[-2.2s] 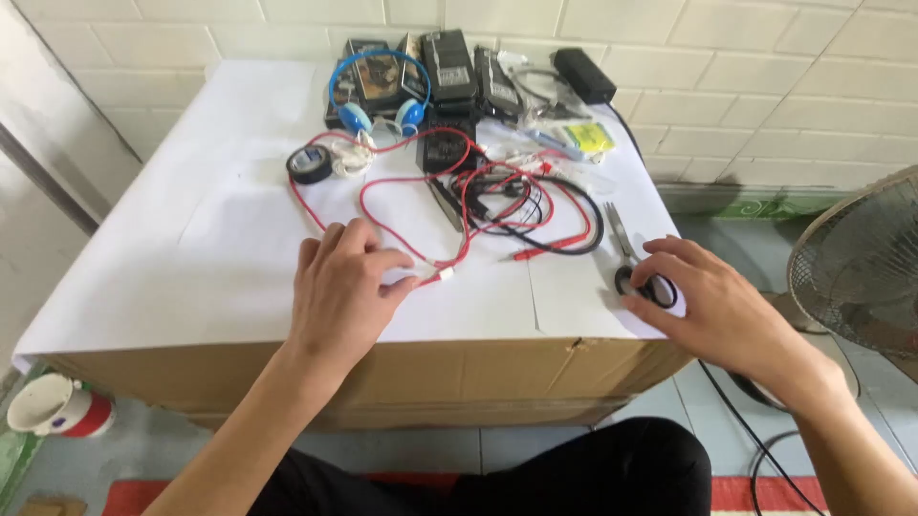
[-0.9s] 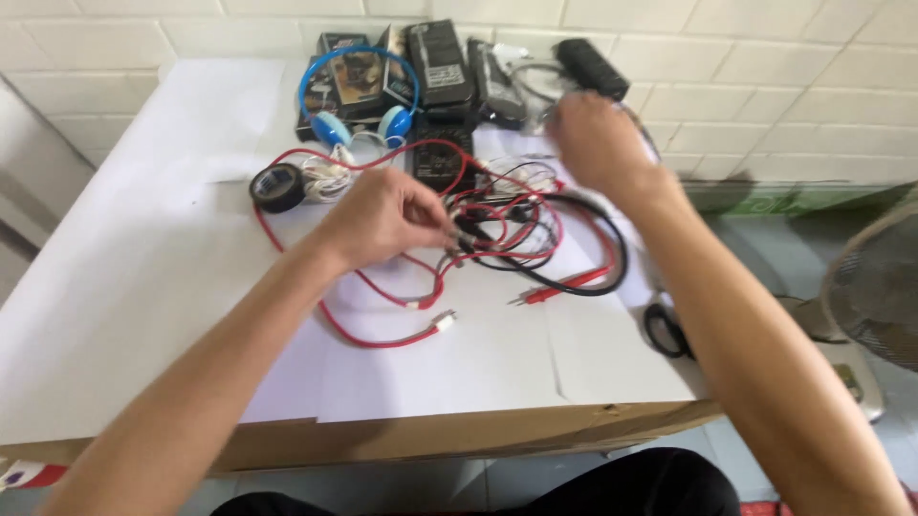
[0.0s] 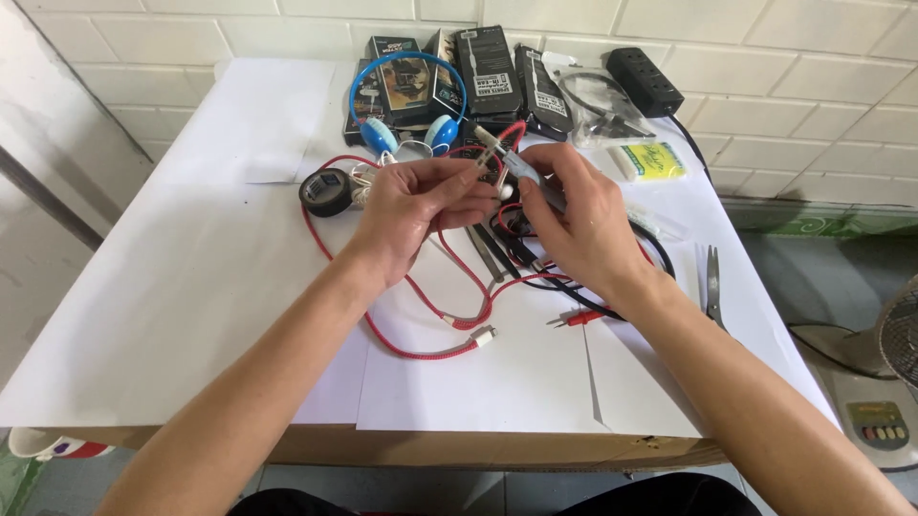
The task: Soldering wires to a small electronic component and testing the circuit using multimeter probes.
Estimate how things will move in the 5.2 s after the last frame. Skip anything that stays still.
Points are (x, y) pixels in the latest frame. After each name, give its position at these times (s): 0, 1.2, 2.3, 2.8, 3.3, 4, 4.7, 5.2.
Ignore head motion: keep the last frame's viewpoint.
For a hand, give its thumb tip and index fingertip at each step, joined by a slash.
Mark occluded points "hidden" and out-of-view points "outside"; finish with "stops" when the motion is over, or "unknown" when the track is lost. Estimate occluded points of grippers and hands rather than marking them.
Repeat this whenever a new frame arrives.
red cable with small white inline circuit module: (488, 155) (485, 150) (543, 237) (542, 251) (546, 262) (555, 256) (547, 252) (544, 253)
light blue tool with black tip: (519, 166) (542, 177) (635, 198) (637, 220) (656, 231) (656, 216) (643, 218) (642, 218)
left hand: (477, 178)/(487, 166) (475, 178)/(478, 169) (507, 249)/(509, 248) (502, 264)/(504, 260) (502, 268)/(505, 259) (504, 277)/(517, 255) (496, 259)/(500, 255) (496, 267)/(501, 254)
right hand: (530, 178)/(528, 158) (533, 188)/(545, 163) (592, 225)/(566, 221) (608, 258)/(585, 237) (599, 269)/(597, 257) (605, 250)/(584, 251) (601, 256)/(581, 246) (591, 258)/(576, 241)

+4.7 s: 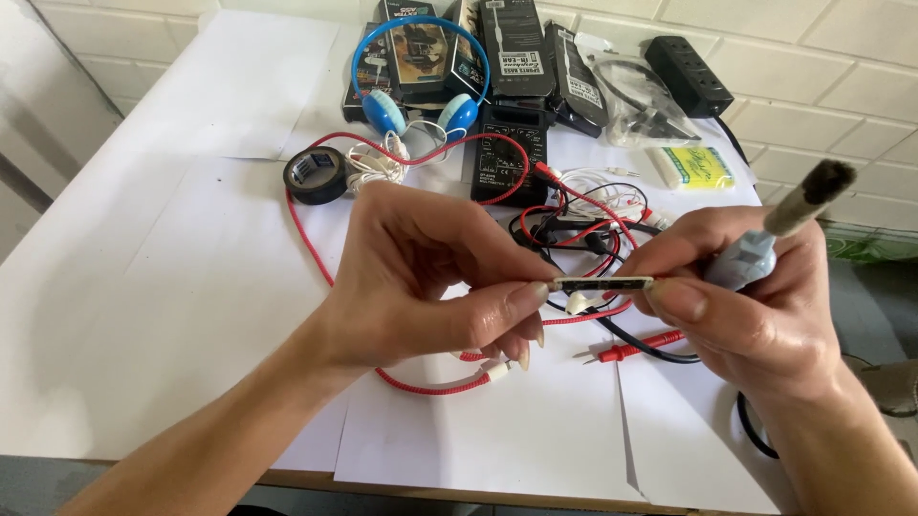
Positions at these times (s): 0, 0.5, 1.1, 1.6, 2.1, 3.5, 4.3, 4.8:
red cable with small white inline circuit module: (602, 284) (597, 285) (603, 283) (604, 285) (606, 278) (574, 253) (573, 262) (573, 267)
light blue tool with black tip: (749, 254) (747, 252) (755, 248) (760, 250) (759, 240) (676, 255) (674, 272) (688, 279)
left hand: (540, 295)/(547, 291) (537, 303)/(547, 288) (539, 305)/(554, 290) (543, 303)/(560, 286) (537, 297)/(557, 282) (558, 286)/(570, 250) (564, 283)/(585, 257) (565, 292)/(581, 257)
right hand: (666, 292)/(637, 275) (651, 292)/(631, 267) (658, 287)/(643, 268) (658, 285)/(649, 283) (660, 275)/(665, 285) (606, 270)/(610, 316) (600, 283)/(616, 331) (606, 290)/(620, 334)

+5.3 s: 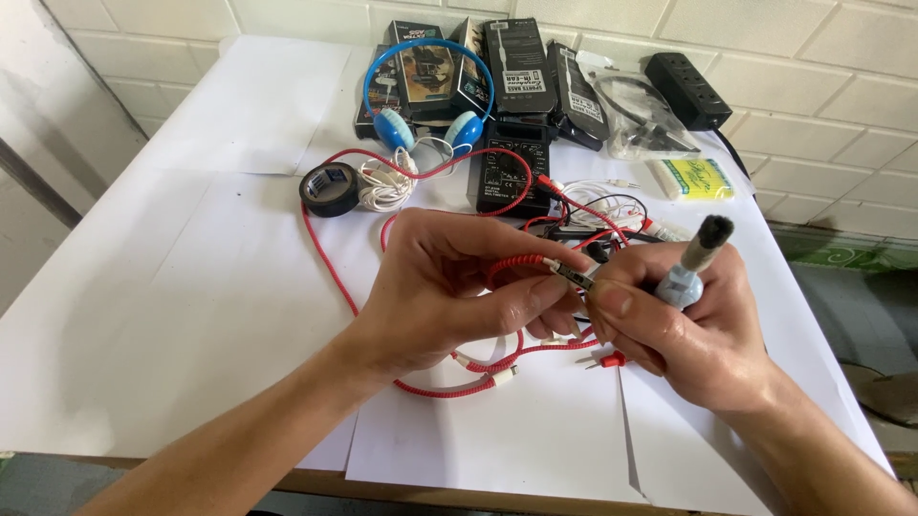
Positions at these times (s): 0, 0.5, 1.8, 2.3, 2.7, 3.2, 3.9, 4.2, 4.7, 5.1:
red cable with small white inline circuit module: (571, 275) (569, 276) (576, 270) (566, 270) (550, 260) (554, 278) (566, 290) (564, 290) (550, 243) (523, 229)
light blue tool with black tip: (681, 282) (679, 283) (688, 281) (669, 275) (693, 150) (694, 216) stops
black-handled scissors: (776, 413) (776, 413) (776, 413) (776, 413) (776, 413) (776, 413) (836, 425) (821, 405) (805, 377) (805, 377)
red multimeter probe: (612, 360) (612, 360) (612, 360) (612, 360) (612, 360) (612, 360) (612, 360) (612, 360) (612, 360) (656, 333)
left hand: (557, 291)/(577, 261) (556, 286)/(576, 265) (550, 291)/(578, 255) (546, 278)/(570, 259) (542, 256)/(538, 259) (537, 276)/(547, 268) (540, 305)/(560, 278) (537, 291)/(553, 274) (529, 246)/(548, 221) (500, 224)/(526, 201)
right hand: (600, 289)/(623, 335) (600, 287)/(621, 335) (608, 280)/(627, 329) (592, 275)/(615, 321) (708, 170)/(705, 186) (736, 205)/(761, 209) (834, 471)/(836, 441) (835, 452)/(837, 420) (763, 342)/(738, 326) (673, 337)/(665, 327)

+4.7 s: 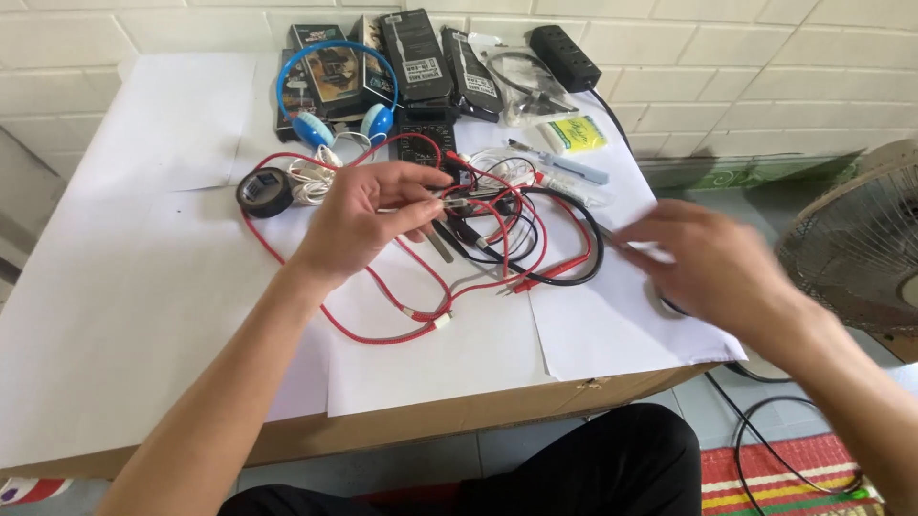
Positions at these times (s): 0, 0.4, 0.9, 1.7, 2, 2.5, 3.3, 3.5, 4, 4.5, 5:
red cable with small white inline circuit module: (456, 204) (434, 196) (438, 207) (433, 248) (432, 213) (448, 200) (450, 201) (452, 201) (451, 200) (451, 197) (452, 215)
red multimeter probe: (548, 274) (554, 260) (555, 153) (762, 49) (635, 100) (500, 199) (502, 199) stops
left hand: (439, 209)/(452, 187) (414, 195)/(432, 174) (433, 220)/(450, 200) (427, 244)/(422, 253) (422, 201)/(433, 208) (433, 201)/(439, 198) (429, 202)/(438, 199) (428, 202)/(437, 197) (429, 204)/(437, 197) (430, 203)/(440, 197) (440, 215)/(442, 214)
right hand: (627, 251)/(612, 244) (564, 261)/(559, 255) (561, 158)/(548, 158) (744, 71)/(768, 72) (640, 123)/(646, 109) (514, 205)/(510, 188) (515, 205)/(512, 190) (516, 206)/(514, 190) (516, 207)/(512, 190) (521, 198)/(519, 185) (518, 206)/(514, 185)

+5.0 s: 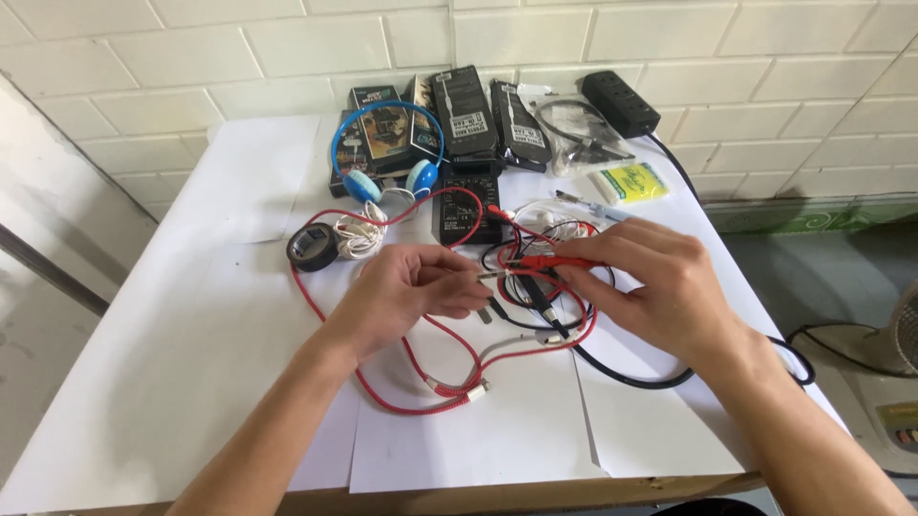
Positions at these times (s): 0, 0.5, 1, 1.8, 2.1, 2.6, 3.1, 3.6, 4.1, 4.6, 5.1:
red cable with small white inline circuit module: (491, 275) (488, 260) (491, 261) (497, 264) (497, 267) (496, 272) (495, 268) (494, 263) (495, 264) (487, 258) (502, 292)
red multimeter probe: (551, 262) (549, 269) (549, 262) (555, 259) (555, 265) (547, 269) (549, 267) (553, 263) (552, 264) (563, 248) (620, 225)
left hand: (476, 277)/(481, 273) (471, 261)/(474, 283) (475, 268)/(470, 293) (481, 272)/(480, 290) (480, 274)/(481, 291) (482, 274)/(481, 296) (480, 272)/(479, 292) (480, 269)/(478, 288) (479, 269)/(479, 287) (477, 267)/(477, 283) (481, 300)/(484, 322)
right hand: (561, 271)/(556, 248) (556, 277)/(549, 261) (559, 271)/(550, 253) (568, 265)/(559, 249) (558, 269)/(553, 259) (557, 277)/(550, 263) (559, 274)/(553, 265) (558, 272)/(555, 257) (559, 272)/(553, 260) (572, 258)/(570, 247) (619, 236)/(618, 219)

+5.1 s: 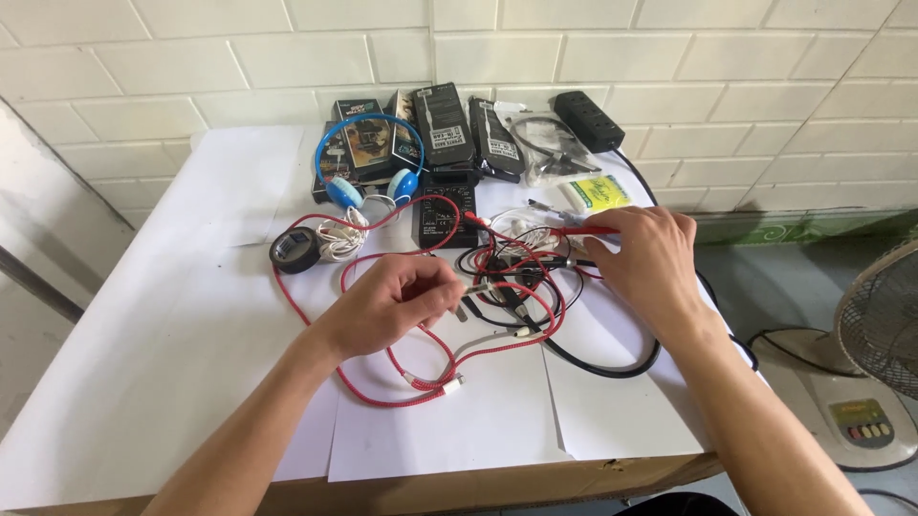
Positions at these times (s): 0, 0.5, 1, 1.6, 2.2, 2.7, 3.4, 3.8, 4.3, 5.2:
red cable with small white inline circuit module: (478, 288) (488, 282) (483, 289) (486, 282) (491, 278) (493, 276) (497, 272) (494, 281) (480, 258) (510, 286)
red multimeter probe: (588, 231) (502, 260) stops
left hand: (458, 295)/(461, 317) (468, 298)/(473, 305) (471, 302)/(478, 301) (457, 292)/(471, 295) (457, 292)/(467, 284) (458, 292)/(467, 280) (456, 288)/(465, 272) (466, 295)/(477, 280) (443, 259)/(449, 257) (481, 376)/(495, 328)
right hand: (587, 239)/(586, 224) (507, 288)/(508, 281) (495, 295)/(489, 274) (514, 286)/(510, 283) (519, 284)/(517, 280) (522, 284)/(518, 279) (529, 276)/(525, 270) (524, 287)/(520, 278) (520, 279)/(518, 266) (549, 250)/(546, 231)

